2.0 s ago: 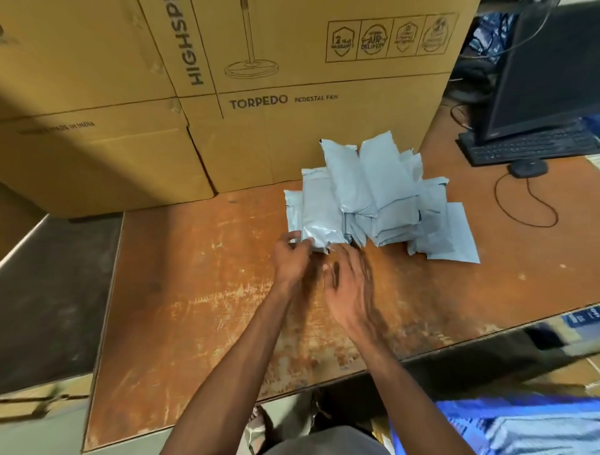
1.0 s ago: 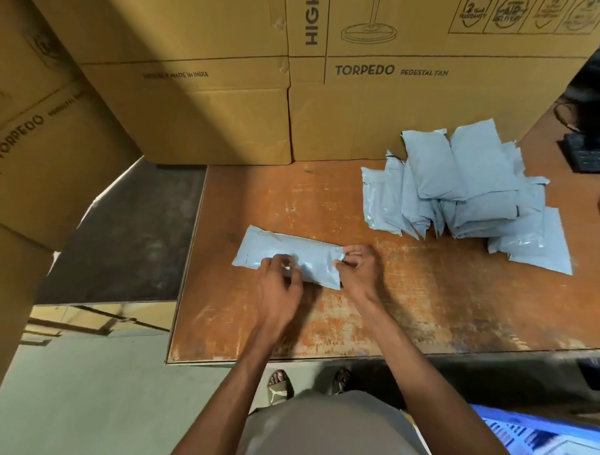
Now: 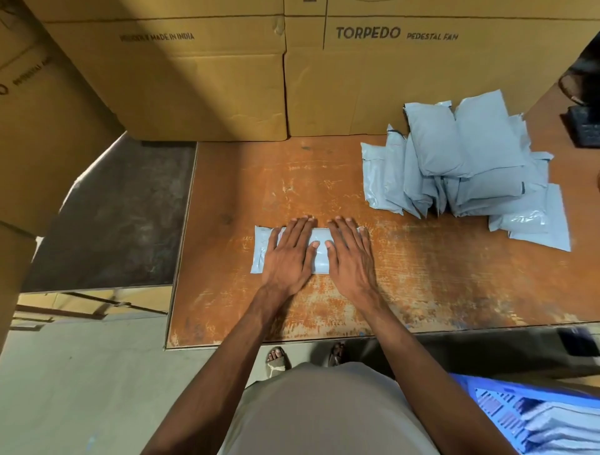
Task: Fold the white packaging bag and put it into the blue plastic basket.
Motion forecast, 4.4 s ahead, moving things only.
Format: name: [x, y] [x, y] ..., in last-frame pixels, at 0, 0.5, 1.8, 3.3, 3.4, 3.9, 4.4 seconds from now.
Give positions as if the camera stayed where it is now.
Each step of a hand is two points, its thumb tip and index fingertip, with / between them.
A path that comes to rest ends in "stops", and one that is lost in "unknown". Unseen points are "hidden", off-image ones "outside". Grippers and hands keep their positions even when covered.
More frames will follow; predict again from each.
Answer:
left hand: [312, 242]/[310, 221] [312, 242]/[309, 220] [288, 242]/[283, 220] [288, 242]/[284, 221] [288, 242]/[283, 221] [288, 240]/[283, 218] [286, 254]/[286, 222]
right hand: [333, 240]/[334, 223] [332, 240]/[336, 220] [307, 242]/[310, 222] [320, 241]/[325, 218] [319, 241]/[323, 218] [320, 239]/[322, 217] [329, 243]/[325, 221]

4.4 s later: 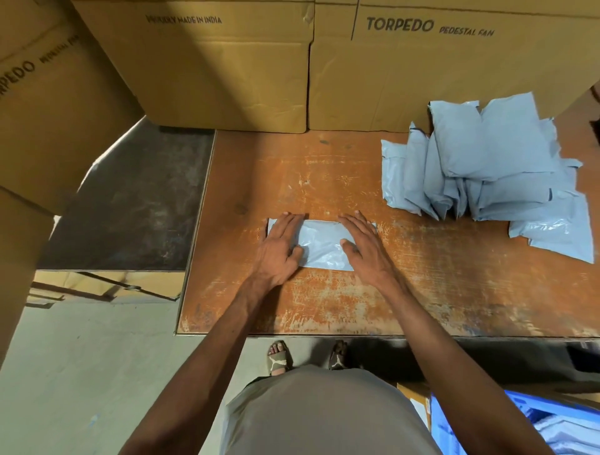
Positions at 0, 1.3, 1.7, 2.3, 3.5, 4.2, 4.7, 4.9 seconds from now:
left hand: [300, 247]/[301, 216] [318, 245]/[315, 223] [317, 244]/[314, 222] [318, 244]/[316, 222] [309, 248]/[305, 226] [311, 257]/[307, 233] [302, 261]/[307, 237] [297, 278]/[301, 246]
right hand: [344, 240]/[341, 217] [338, 243]/[340, 223] [338, 241]/[339, 222] [338, 241]/[338, 223] [349, 251]/[352, 231] [334, 259]/[334, 236] [351, 269]/[338, 237] [364, 283]/[346, 244]

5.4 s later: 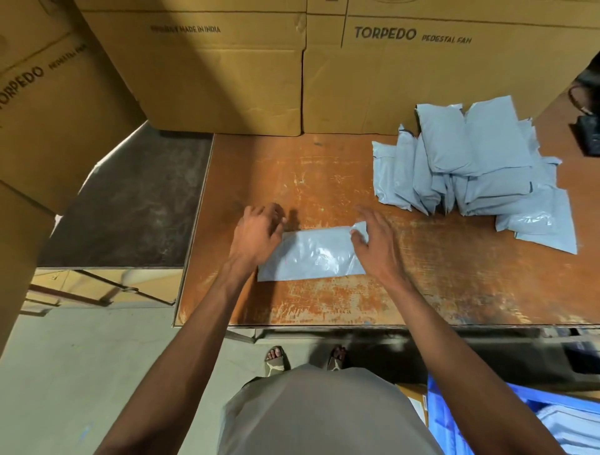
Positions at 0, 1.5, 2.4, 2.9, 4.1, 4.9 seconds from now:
white packaging bag: [312, 253] [314, 254] [420, 276] outside outside outside
left hand: [282, 220]/[280, 216] [309, 251]/[302, 225] [397, 246]/[424, 229] outside outside outside
right hand: [357, 231]/[357, 209] [324, 245]/[325, 223] [424, 298]/[441, 284] outside outside outside

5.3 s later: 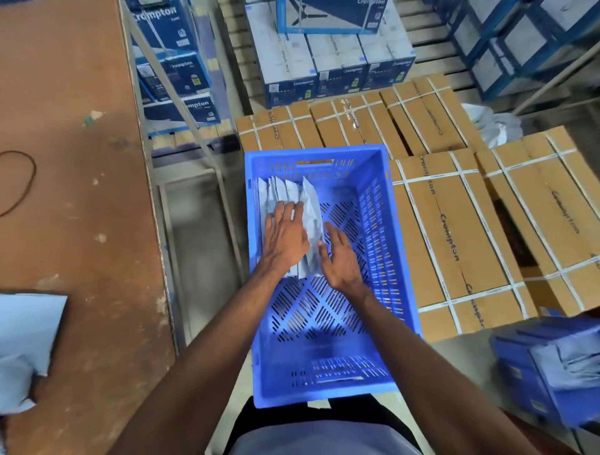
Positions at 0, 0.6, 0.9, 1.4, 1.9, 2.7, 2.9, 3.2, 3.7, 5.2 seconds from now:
left hand: [301, 232]/[297, 204] [333, 356]/[307, 323] outside/[304, 437] outside outside outside outside outside outside outside
right hand: [319, 242]/[326, 227] [368, 331]/[363, 297] [370, 431]/[352, 391] outside outside outside outside outside outside outside

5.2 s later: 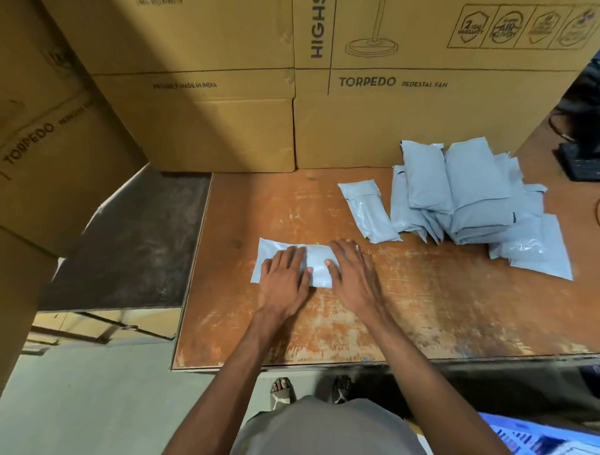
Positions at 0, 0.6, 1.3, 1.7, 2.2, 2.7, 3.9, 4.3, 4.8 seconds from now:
left hand: [308, 268]/[302, 250] [312, 264]/[308, 244] [312, 263]/[309, 244] [297, 262]/[294, 243] [294, 264]/[291, 245] [294, 264]/[290, 243] [287, 266]/[292, 250] [300, 269]/[298, 254] [305, 266]/[302, 246]
right hand: [332, 259]/[334, 245] [334, 261]/[333, 245] [332, 261]/[331, 247] [319, 264]/[321, 246] [310, 264]/[313, 244] [308, 264]/[311, 246] [346, 269]/[331, 248] [338, 270]/[337, 252] [326, 265]/[326, 247]

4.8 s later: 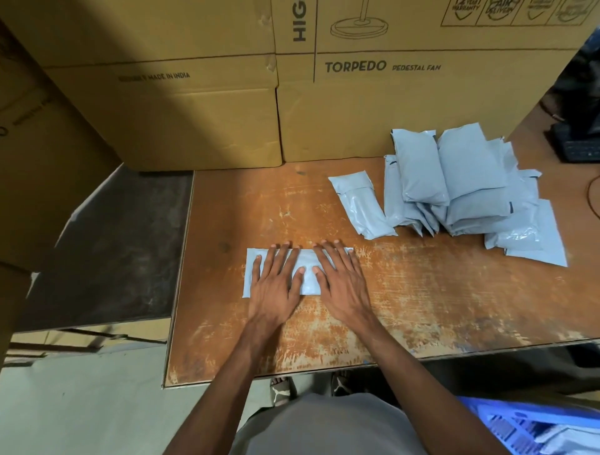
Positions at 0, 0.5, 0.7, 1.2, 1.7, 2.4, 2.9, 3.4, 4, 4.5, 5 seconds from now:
white packaging bag: [301, 271] [302, 271] [302, 271] [300, 272] [299, 270] [297, 271] [298, 270] [299, 270] [301, 270] [303, 274] [329, 306]
left hand: [299, 269]/[295, 247] [299, 269]/[295, 247] [300, 268]/[295, 247] [286, 271]/[281, 247] [286, 269]/[280, 246] [275, 269]/[269, 244] [276, 267]/[267, 242] [285, 276]/[275, 249] [291, 281]/[281, 251] [290, 279]/[287, 249] [316, 300]/[329, 278]
right hand: [320, 267]/[320, 247] [319, 266]/[319, 247] [319, 266]/[319, 248] [305, 269]/[307, 250] [304, 267]/[305, 248] [319, 267]/[319, 246] [319, 266]/[318, 245] [319, 276]/[325, 250] [319, 282]/[324, 254] [325, 283]/[328, 258] [348, 322]/[362, 303]

